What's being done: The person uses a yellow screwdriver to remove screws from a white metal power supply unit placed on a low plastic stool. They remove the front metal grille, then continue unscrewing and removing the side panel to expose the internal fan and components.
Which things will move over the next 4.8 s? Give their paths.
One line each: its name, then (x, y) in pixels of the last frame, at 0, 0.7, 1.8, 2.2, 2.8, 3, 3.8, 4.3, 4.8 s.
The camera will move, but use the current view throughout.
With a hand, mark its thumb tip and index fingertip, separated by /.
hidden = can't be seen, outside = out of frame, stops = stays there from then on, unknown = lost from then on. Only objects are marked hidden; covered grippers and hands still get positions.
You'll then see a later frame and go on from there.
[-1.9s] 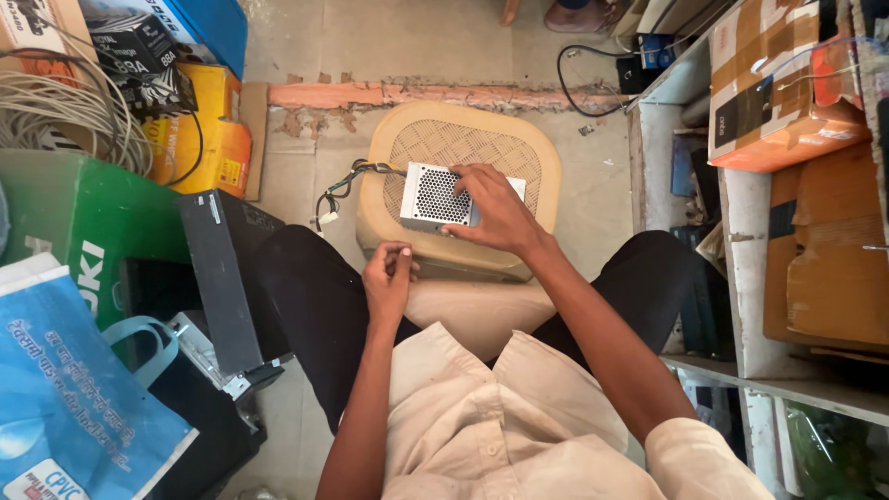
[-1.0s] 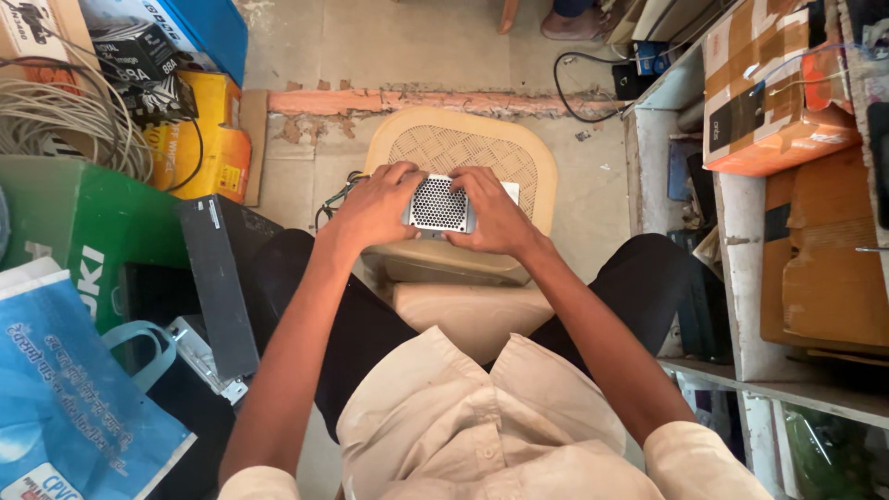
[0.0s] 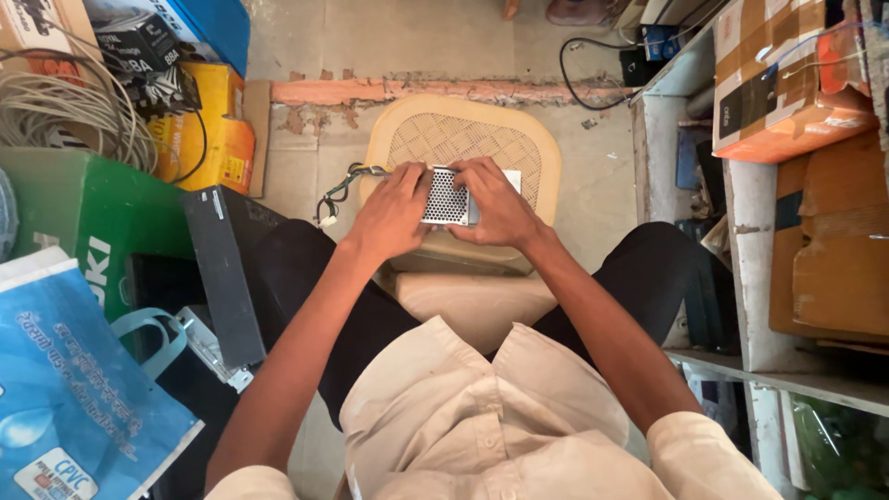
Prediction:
white perforated metal fan grille: (443, 197) (443, 219) (441, 276) (437, 273) (440, 273) (440, 273) (508, 191) (554, 135) (492, 141)
left hand: (426, 226)/(428, 171) (418, 222)/(427, 189) (415, 277)/(421, 249) (412, 276)/(418, 247) (413, 278)/(420, 249) (414, 277)/(420, 249) (437, 305)/(439, 256) (439, 297)/(427, 245) (437, 293)/(427, 246)
right hand: (452, 227)/(457, 185) (463, 192)/(474, 152) (472, 178)/(474, 148) (521, 172)/(490, 162) (539, 156)/(505, 202) (546, 150)/(507, 198) (477, 302)/(469, 292) (562, 130)/(583, 102) (567, 140)/(575, 130)

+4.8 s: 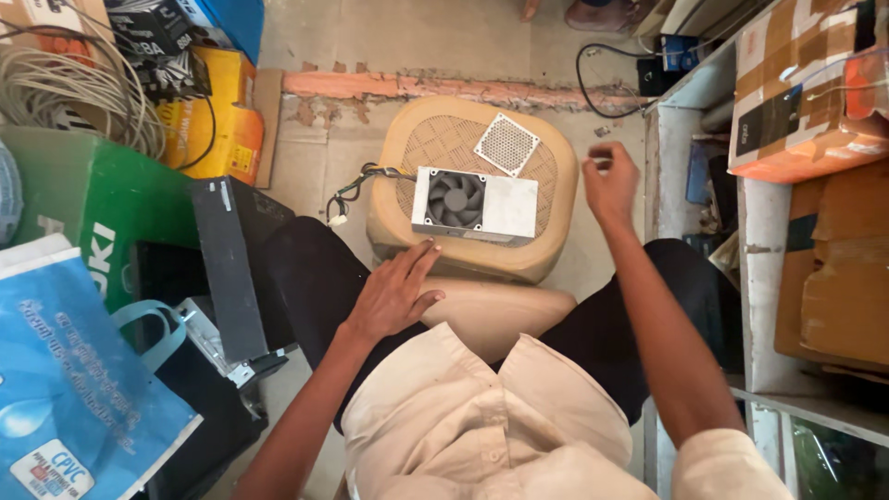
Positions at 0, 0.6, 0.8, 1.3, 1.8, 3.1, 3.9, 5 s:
left hand: (442, 295)/(434, 248) (427, 280)/(428, 256) (423, 279)/(426, 258) (421, 278)/(425, 258) (421, 279)/(427, 258) (422, 277)/(429, 255) (420, 277)/(425, 259) (435, 274)/(438, 256)
right hand: (582, 147)/(591, 138) (872, 266)/(888, 254) (872, 271)/(888, 267) (864, 254)/outside (869, 257)/outside (888, 246)/(887, 241) (828, 287)/(850, 274) (816, 265)/(833, 229)

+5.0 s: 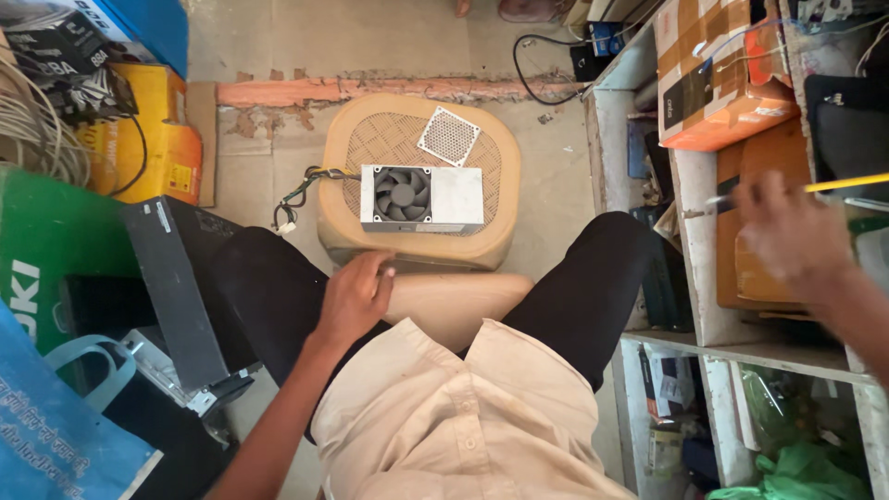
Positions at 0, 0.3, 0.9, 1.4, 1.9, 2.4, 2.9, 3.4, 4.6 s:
long yellow screwdriver: (827, 186) (633, 249) (570, 168) (569, 168) (561, 170) (558, 172) (555, 172) (561, 161) (564, 160)
left hand: (393, 274)/(394, 255) (519, 295)/(536, 294) (520, 254)/(521, 247) (517, 213)/(513, 195) (516, 213)/(511, 196) (516, 213)/(510, 198) (516, 214)/(508, 201) (519, 214)/(513, 188) (514, 212)/(511, 186)
right hand: (742, 224)/(752, 190) (619, 324)/(601, 313) (583, 279)/(591, 273) (706, 90)/(632, 121) (680, 93)/(618, 123) (676, 96)/(612, 125) (670, 98)/(608, 127) (698, 71)/(628, 127) (690, 88)/(611, 131)

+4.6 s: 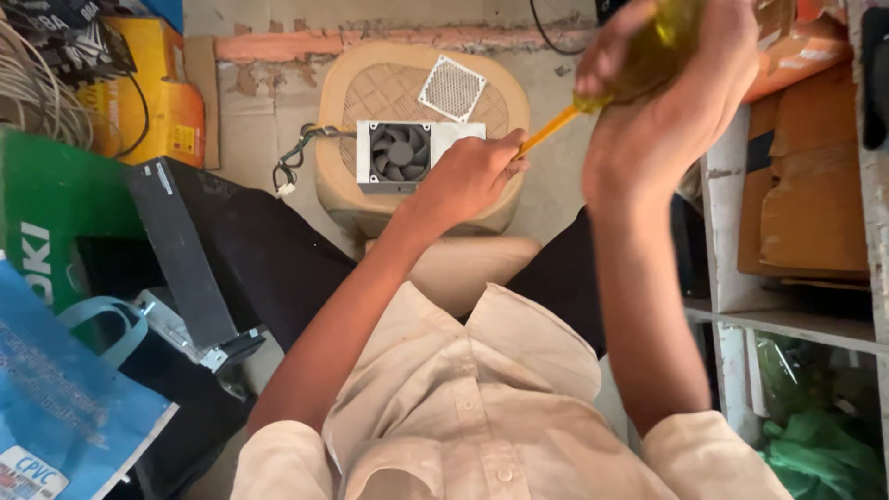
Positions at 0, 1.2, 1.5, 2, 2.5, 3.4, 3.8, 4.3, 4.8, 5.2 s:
long yellow screwdriver: (576, 108) (579, 82) (557, 107) (578, 118) (732, 220) (784, 240) (677, 175) (546, 94) (533, 100) (522, 86)
left hand: (523, 169)/(521, 141) (512, 176)/(518, 128) (467, 196)/(464, 117) (472, 192)/(470, 120) (491, 211)/(497, 144) (505, 216)/(514, 156) (495, 207)/(500, 144) (484, 186)/(483, 106) (515, 131)/(533, 117) (523, 119)/(530, 106)
right hand: (727, 12)/(629, 70) outside outside/(650, 50) (661, 103)/(695, 108) (807, 224)/(788, 219) (867, 264)/outside (742, 140)/(757, 131) outside/(588, 15) (519, 34)/(548, 63) (560, 212)/(565, 208)

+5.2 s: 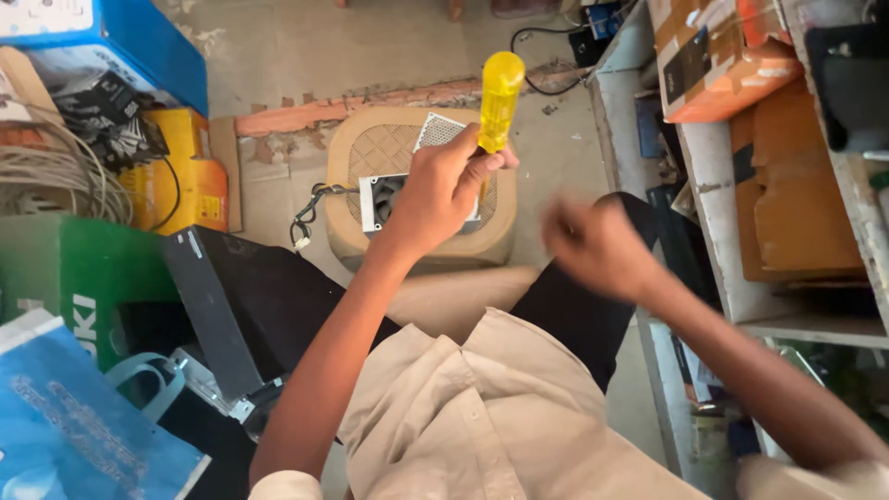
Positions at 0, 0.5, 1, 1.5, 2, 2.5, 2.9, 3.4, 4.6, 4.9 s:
long yellow screwdriver: (495, 128) (478, 116) (496, 120) (511, 146) (513, 160) (518, 156) (514, 142) (533, 122) (529, 136) (535, 142)
left hand: (500, 156)/(505, 144) (486, 144)/(492, 143) (501, 148)/(508, 126) (515, 161)/(511, 139) (507, 183)/(519, 158) (526, 176)/(514, 148) (502, 178)/(515, 130) (511, 181)/(507, 159) (525, 174)/(512, 142) (519, 183)/(515, 146)
right hand: (552, 235)/(556, 231) (606, 421)/(594, 412) (636, 356)/(642, 355) (509, 32)/(512, 98) (553, 80)/(569, 105) (541, 46)/(548, 124) (532, 34)/(533, 96) (562, 66)/(549, 129) (576, 63)/(536, 102) (584, 96)/(579, 138)

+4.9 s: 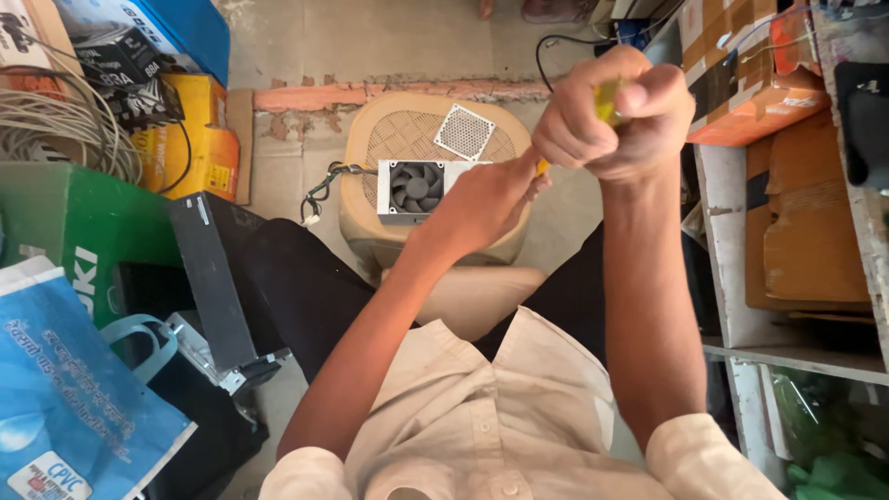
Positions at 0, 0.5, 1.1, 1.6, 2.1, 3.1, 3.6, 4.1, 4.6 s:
long yellow screwdriver: (567, 142) (545, 132) (537, 136) (539, 108) (534, 123) (549, 134) (533, 144) (530, 116) (541, 122)
left hand: (542, 182)/(542, 145) (531, 173)/(527, 148) (524, 177)/(529, 141) (529, 169)/(519, 143) (526, 173)/(514, 158) (527, 184)/(518, 165) (527, 180)/(517, 148) stops
right hand: (632, 94)/(616, 139) (604, 42)/(557, 98) (595, 63)/(552, 75) (584, 32)/(551, 101) (563, 52)/(550, 119) (601, 67)/(580, 129) (580, 50)/(542, 109) (573, 35)/(541, 95) (588, 27)/(579, 102)

